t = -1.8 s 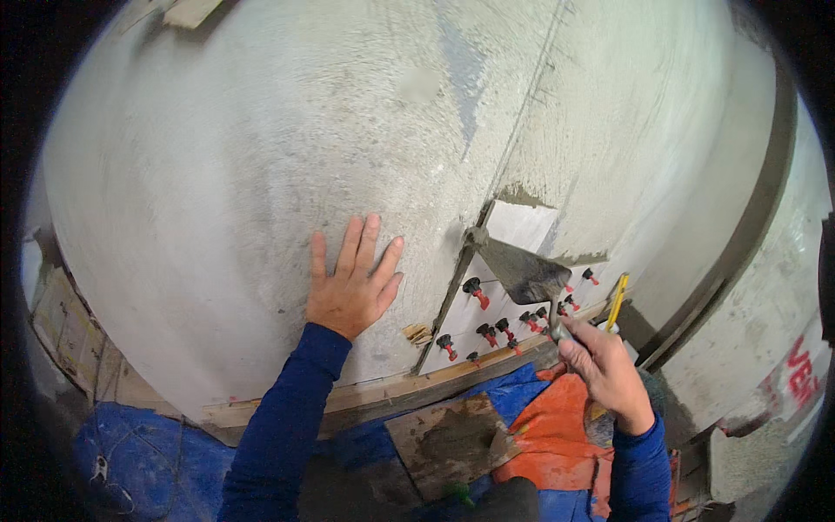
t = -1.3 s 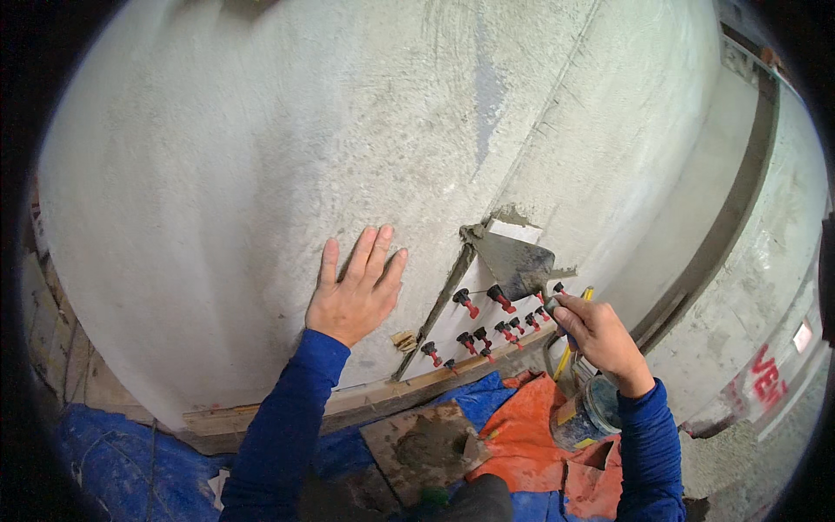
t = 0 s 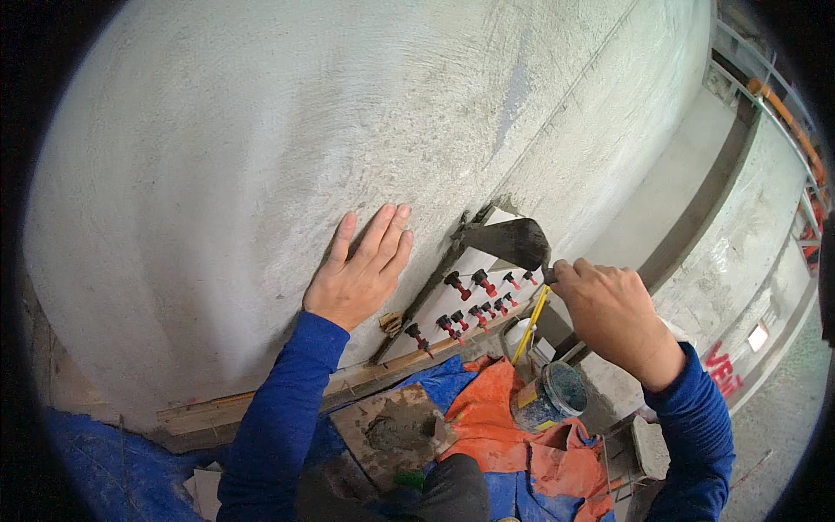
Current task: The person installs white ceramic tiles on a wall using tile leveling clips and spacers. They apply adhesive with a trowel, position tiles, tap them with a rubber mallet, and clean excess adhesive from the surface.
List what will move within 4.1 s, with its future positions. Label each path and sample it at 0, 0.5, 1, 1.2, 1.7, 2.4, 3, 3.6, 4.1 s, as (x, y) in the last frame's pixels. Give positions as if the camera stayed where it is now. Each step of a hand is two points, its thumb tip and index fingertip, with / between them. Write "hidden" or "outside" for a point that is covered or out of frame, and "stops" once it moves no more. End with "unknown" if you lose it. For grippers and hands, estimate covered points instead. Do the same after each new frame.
trowel with blue and white handle: (519, 243) (526, 217) (562, 209) (541, 254) (450, 274) (457, 261) (426, 287) (423, 310) (413, 318)
left hand: (392, 263)/(403, 235) (387, 267)/(399, 241) (391, 265)/(397, 240) (385, 267)/(397, 239) (377, 266)/(390, 241) (369, 265)/(382, 241) (363, 263)/(380, 237) (361, 262)/(377, 236) (356, 260)/(373, 235)
right hand: (567, 289)/(571, 280) (583, 229)/(587, 231) (605, 260)/(612, 259) (563, 322)/(571, 320) (424, 328)/(428, 328) (425, 314)/(422, 317) (399, 335)/(389, 338) (391, 363)/(393, 365) (379, 356)/(385, 365)

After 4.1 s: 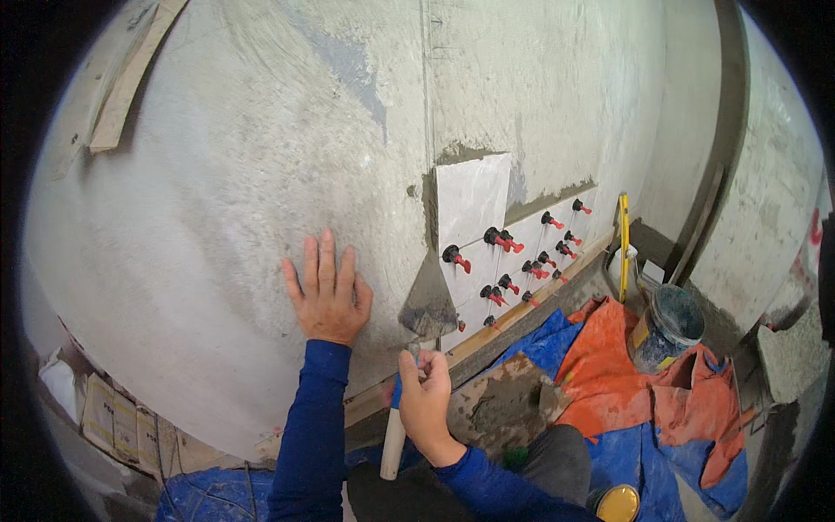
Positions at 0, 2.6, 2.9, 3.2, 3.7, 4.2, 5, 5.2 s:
trowel with blue and white handle: (428, 308) (520, 426) (535, 407) (588, 269) (523, 163) (500, 160) (533, 171) (521, 195)
right hand: (402, 356)/(414, 362) (538, 433)/(535, 423) (555, 418)/(554, 409) (614, 284)/(614, 260) (572, 144)/(559, 128) (558, 135)/(541, 119) (586, 163)/(575, 142) (570, 201)/(566, 178)

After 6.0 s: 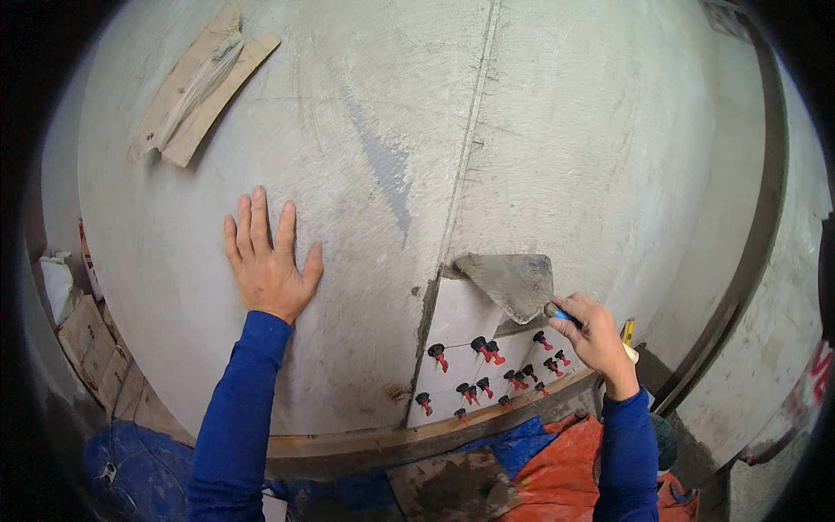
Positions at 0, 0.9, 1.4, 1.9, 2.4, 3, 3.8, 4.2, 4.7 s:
trowel with blue and white handle: (519, 284) (519, 271) (503, 262) (533, 264) (562, 280) (566, 280) (561, 307) (532, 317) (556, 319)
right hand: (553, 323)/(553, 301) (562, 304)/(557, 283) (555, 277)/(544, 259) (581, 276)/(570, 260) (592, 321)/(592, 302) (587, 325)/(596, 324) (544, 356)/(560, 349) (506, 362)/(525, 352) (540, 380)/(557, 368)

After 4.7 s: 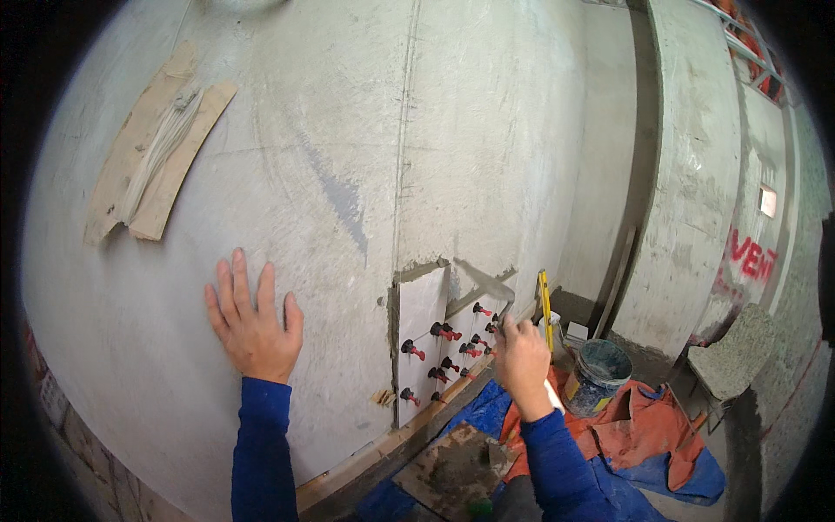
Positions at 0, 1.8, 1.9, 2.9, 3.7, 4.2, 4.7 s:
trowel with blue and white handle: (493, 287) (443, 311) (441, 312) (417, 330) (411, 338) (396, 349) (393, 369)
left hand: (281, 296)/(267, 264) (285, 302)/(274, 277) stops
right hand: (498, 338)/(508, 324) (483, 341)/(474, 316) (482, 342)/(472, 317) (408, 380)/(401, 372) (408, 384)/(395, 380) (407, 378)/(387, 381) (409, 395)/(387, 406)

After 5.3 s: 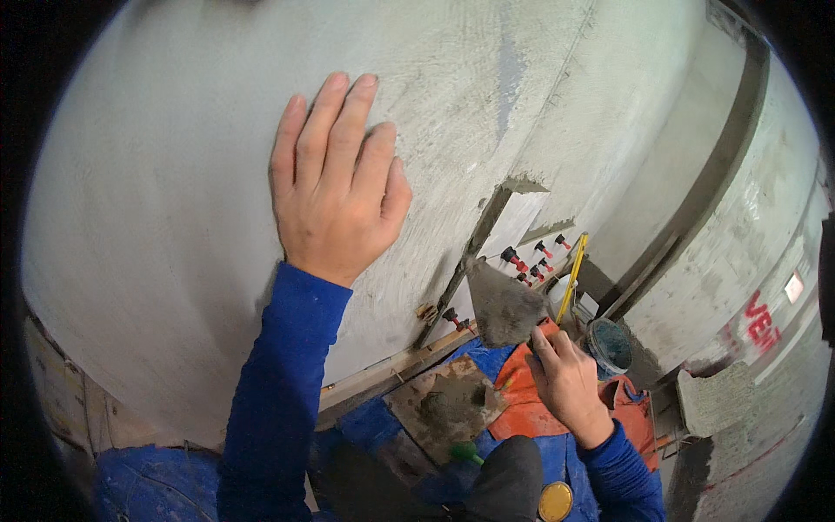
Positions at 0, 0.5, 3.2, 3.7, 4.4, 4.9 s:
trowel with blue and white handle: (504, 308) (479, 300) (467, 389) (499, 385) (485, 390) (501, 407)
left hand: (386, 164)/(386, 134) (389, 163)/(389, 137) (292, 124)/(249, 84) unknown
right hand: (537, 362)/(535, 329) (529, 314)/(532, 302) (471, 406)/(467, 411) (516, 400)/(513, 394) (505, 399)/(504, 394) (501, 433)/(506, 425)

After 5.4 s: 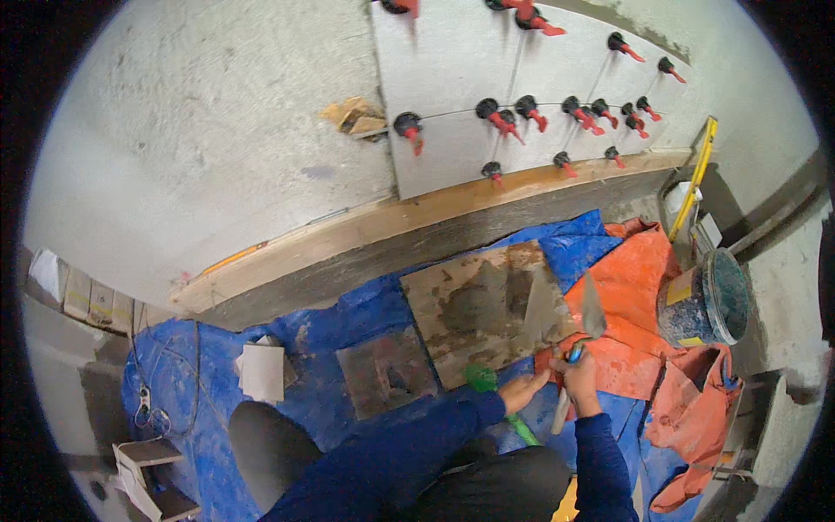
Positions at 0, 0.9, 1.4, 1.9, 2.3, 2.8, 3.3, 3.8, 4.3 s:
trowel with blue and white handle: (592, 313) (507, 341) (489, 354) (522, 336) (512, 314) (579, 279) (496, 183) (378, 111) outside
trowel with orange handle: (545, 317) (464, 313) (452, 317) (445, 323) (392, 310) (396, 316) stops
left hand: (546, 374)/(545, 382) (454, 363)/(440, 355) (432, 357)/(425, 335) (393, 357)/(397, 332) (357, 342)/(359, 326) (345, 298)/(342, 287) unknown
right hand: (557, 361)/(566, 356) (509, 381)/(523, 368) (511, 382)/(507, 396) (517, 365)/(526, 355) (517, 354)/(530, 345) (572, 340)/(583, 330) (604, 263)/(591, 170) (482, 99)/(443, 21) unknown

